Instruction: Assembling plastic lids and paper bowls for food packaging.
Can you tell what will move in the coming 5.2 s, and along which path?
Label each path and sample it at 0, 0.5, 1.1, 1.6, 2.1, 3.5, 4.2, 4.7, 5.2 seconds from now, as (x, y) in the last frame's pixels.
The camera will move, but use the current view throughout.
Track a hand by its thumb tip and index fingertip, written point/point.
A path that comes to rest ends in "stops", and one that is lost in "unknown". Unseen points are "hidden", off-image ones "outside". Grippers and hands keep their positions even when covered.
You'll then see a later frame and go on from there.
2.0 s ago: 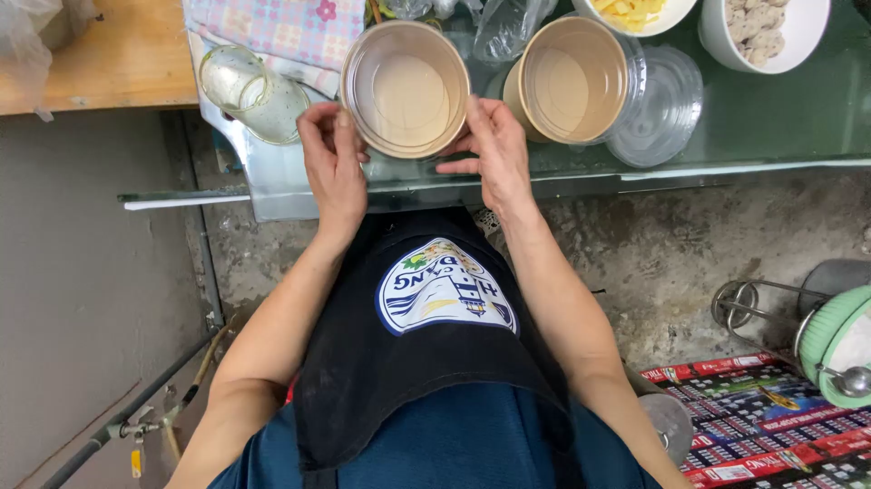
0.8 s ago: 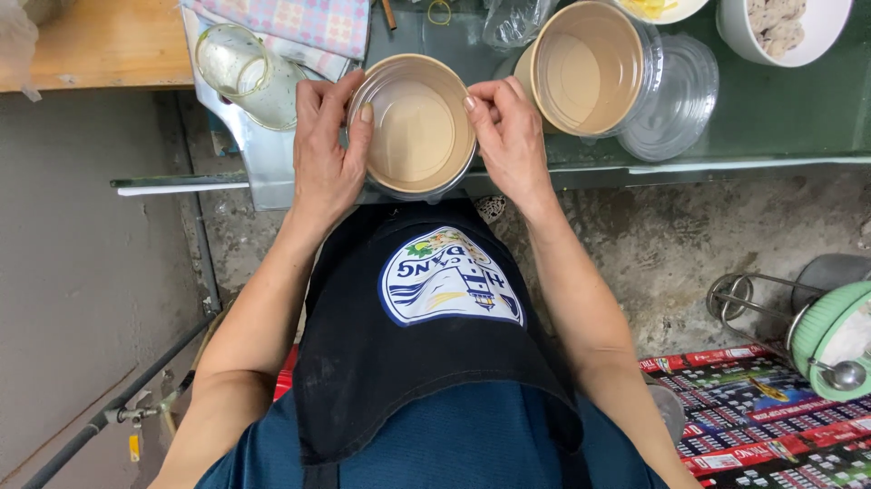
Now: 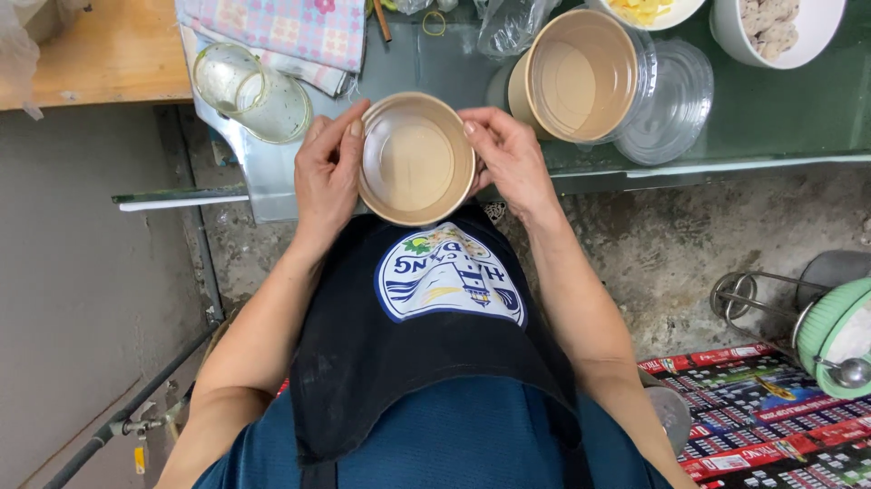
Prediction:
large brown paper bowl: (414, 159) (416, 142) (457, 66) (437, 68) (432, 67) (535, 131) (517, 102) stops
clear plastic lid: (414, 160) (415, 143) (452, 67) (431, 69) (430, 67) (471, 128) (832, 153) (692, 121) (670, 114)
clear plastic lid: (593, 79) (593, 79) (593, 79) (593, 79) (593, 79) (593, 79) (593, 79) (551, 91) (518, 80)
left hand: (359, 126)/(361, 103) (355, 148)/(361, 171) (373, 97)/(367, 81) (407, 138)/(409, 140) (384, 109)/(383, 117) (474, 178)/(428, 91) (411, 176)/(306, 102) (548, 182)/(576, 146) (508, 127)/(529, 118)
right hand: (469, 124)/(456, 122) (470, 171)/(471, 165) (481, 121)/(465, 134) (487, 112)/(484, 112) (484, 110)/(481, 108) (531, 170)/(529, 153) (814, 221)/(837, 226) (682, 171)/(697, 167) (639, 177)/(644, 169)

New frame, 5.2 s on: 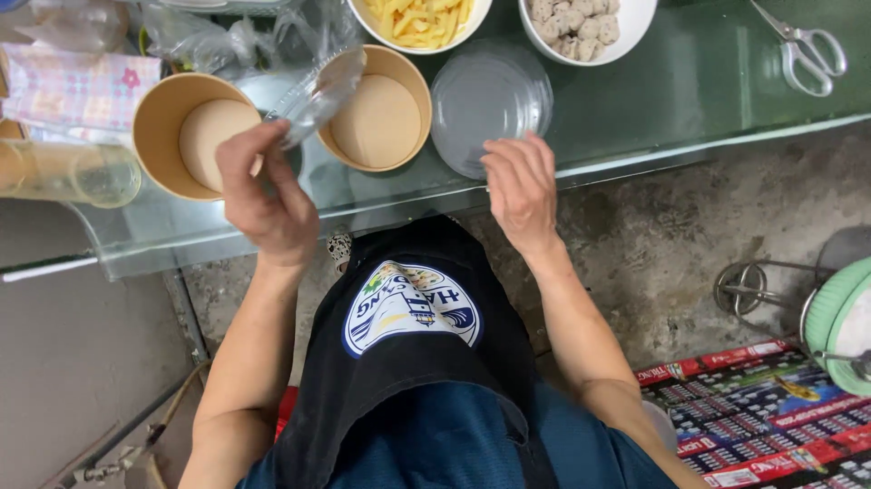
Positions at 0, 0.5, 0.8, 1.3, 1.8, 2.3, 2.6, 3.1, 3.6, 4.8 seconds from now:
small brown paper bowl: (374, 109) (374, 109) (374, 109) (362, 100) (331, 113) (335, 116) (321, 115) (314, 138) (330, 130) (327, 136)
clear plastic lid: (495, 106) (548, 143) (517, 193) (641, 138) (665, 85) (754, 93) (431, 182) (456, 130) (333, 127) (327, 136)
clear plastic lid: (316, 98) (289, 159) (471, 204) (639, 145) (651, 98) (647, 72) stops
left hand: (282, 144)/(283, 134) (207, 185)/(224, 186) (391, 184)/(402, 177) (391, 177)/(381, 145) (347, 180)/(345, 164) (279, 171)/(261, 159) (301, 148)/(274, 118) (270, 173)/(228, 142) (283, 144)/(256, 113) (272, 166)/(281, 171)
right hand: (486, 170)/(484, 162) (614, 135)/(626, 113) (589, 163)/(578, 146) (684, 154)/(674, 152) (702, 111)/(719, 109) (769, 138)/(742, 121) (458, 169)/(463, 149) (504, 121)/(505, 104) (374, 119)/(387, 89) (381, 148)/(386, 142)

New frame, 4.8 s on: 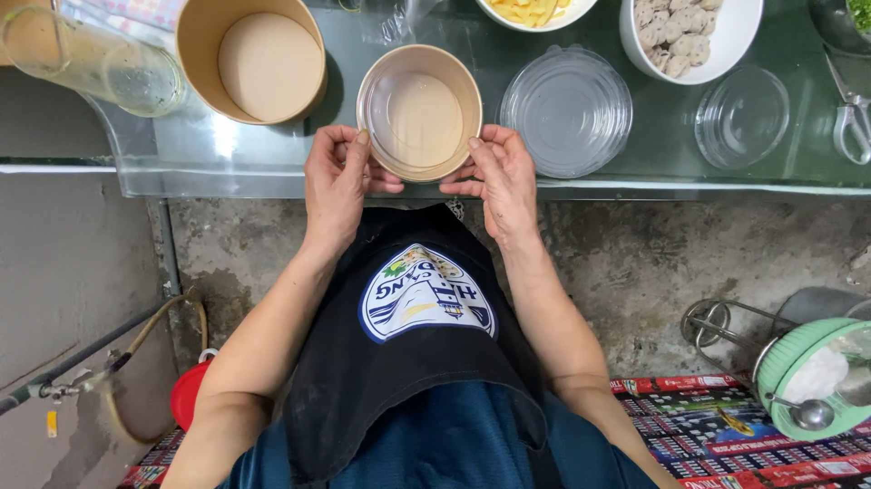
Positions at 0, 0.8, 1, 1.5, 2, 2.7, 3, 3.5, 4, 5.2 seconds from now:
small brown paper bowl: (421, 113) (422, 99) (422, 101) (413, 78) (444, 81) stops
clear plastic lid: (419, 113) (420, 99) (421, 101) (413, 77) (443, 81) stops
clear plastic lid: (742, 117) (742, 117) (742, 117) (742, 117) (742, 117) (808, 163) (826, 137) (314, 138) (306, 144) (321, 159)
left hand: (360, 133)/(362, 138) (384, 148)/(386, 155) (387, 154)/(384, 155) (368, 124)/(347, 83) (384, 132)/(375, 103) (289, 160)/(287, 151) (256, 147)/(245, 130) (282, 178)/(297, 146) (246, 174)/(263, 160) (355, 216)/(348, 187)
right hand: (476, 138)/(475, 133) (460, 158)/(462, 164) (459, 157)/(455, 160) (473, 126)/(466, 127) (696, 152)/(779, 142) (816, 216)/(791, 185) (836, 220)/(786, 154) (348, 237)/(338, 160) (392, 158)/(393, 100) (369, 211)/(373, 204)

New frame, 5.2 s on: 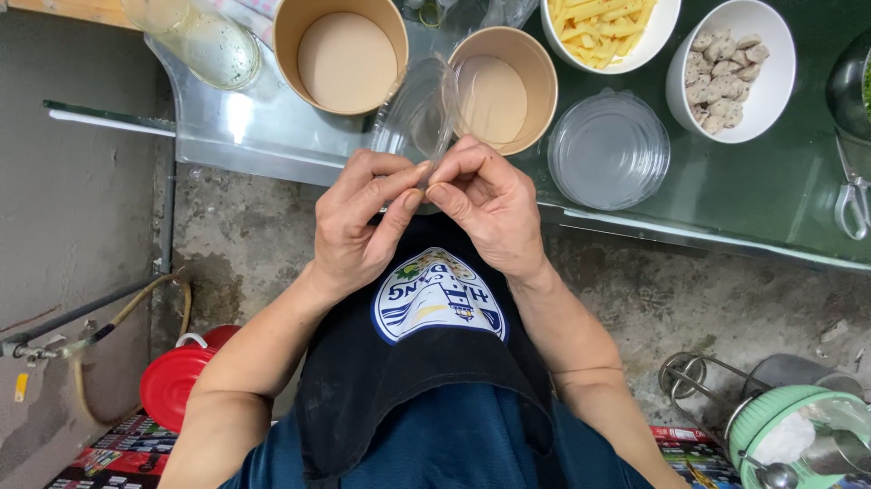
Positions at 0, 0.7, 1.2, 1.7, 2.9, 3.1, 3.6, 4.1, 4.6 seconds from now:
clear plastic lid: (415, 132) (441, 124) (407, 121) (414, 126) (418, 231) (423, 233) (424, 217) (420, 209) (388, 210)
left hand: (420, 195)/(424, 166) (381, 177)/(373, 163) (316, 126)/(335, 123) (368, 139)/(355, 127) (435, 297)/(444, 164) (441, 304)/(454, 168) (444, 301)/(453, 172) (447, 291)/(451, 173) (383, 227)/(390, 128)
right hand: (434, 193)/(438, 187) (428, 197)/(437, 168) (503, 153)/(484, 144) (488, 156)/(478, 145) (450, 209)/(442, 197) (456, 203)/(444, 202) (458, 209)/(440, 200) (453, 210)/(444, 205) (479, 172)/(487, 123)

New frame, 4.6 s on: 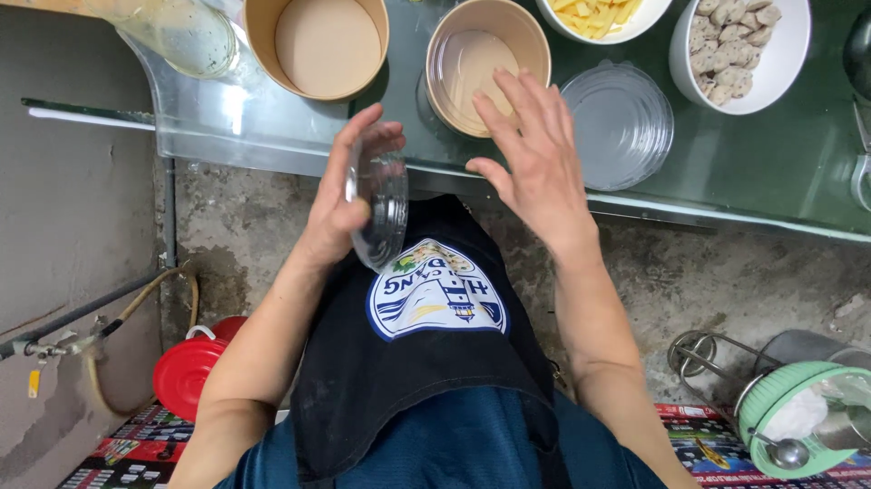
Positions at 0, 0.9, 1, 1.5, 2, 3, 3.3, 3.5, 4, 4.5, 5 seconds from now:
clear plastic lid: (377, 197) (451, 203) (450, 206) (427, 185) (404, 119) (417, 50) (431, 51) (438, 56) (395, 151) (392, 147) (372, 134)
clear plastic lid: (612, 125) (612, 125) (612, 125) (612, 125) (612, 125) (612, 125) (612, 125) (612, 125) (612, 125) (658, 109) (633, 109)
left hand: (374, 215)/(379, 110) (386, 143)/(397, 130) (386, 149)/(396, 140) (409, 183)/(396, 155) (373, 66)/(369, 25) (316, 40)/outside (335, 57)/(354, 25) (346, 58)/(367, 38) (329, 160)/(329, 152) (335, 159)/(321, 143) (313, 125)/(305, 121)
right hand: (474, 153)/(481, 100) (510, 162)/(486, 152) (506, 162)/(483, 152) (457, 173)/(465, 142) (479, 68)/(487, 35) (524, 32)/(529, 6) (531, 44)/(520, 9) (535, 56)/(530, 4) (559, 201)/(575, 160) (582, 171)/(591, 155) (619, 155)/(620, 144)

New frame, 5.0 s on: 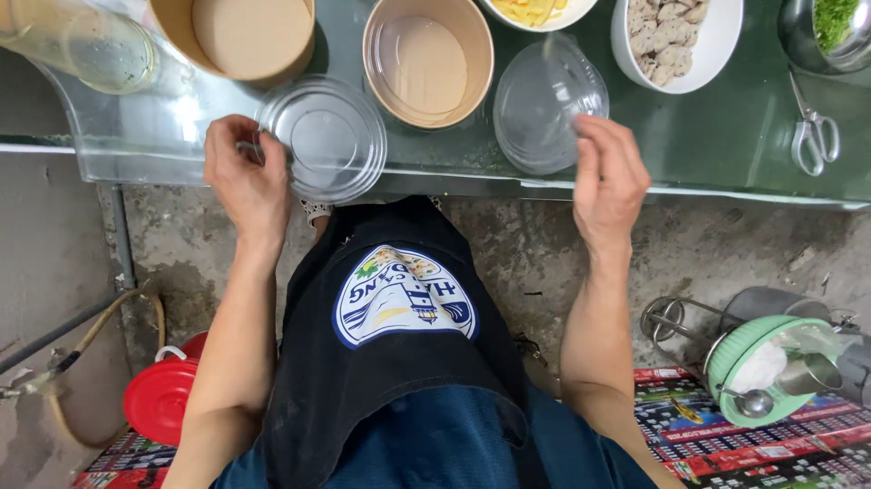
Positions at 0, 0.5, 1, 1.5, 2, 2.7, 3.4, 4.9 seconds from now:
clear plastic lid: (320, 139) (313, 153) (259, 167) stops
clear plastic lid: (554, 98) hidden (250, 239) (308, 202) (307, 183) (224, 199) (226, 227) (284, 214)
left hand: (264, 133)/(254, 130) (268, 147)/(237, 130) (328, 147)/(338, 115) (326, 144)/(340, 117) (300, 135)/(323, 110) (270, 137)/(290, 107) (296, 142)/(300, 136) (285, 159)/(282, 174)
right hand: (577, 139)/(576, 128) (564, 158)/(561, 152) (464, 183)/(502, 116) (452, 154)/(447, 132) (468, 132)/(461, 116) (428, 149)/(430, 138) (439, 151)/(445, 135) (413, 181)/(422, 192)

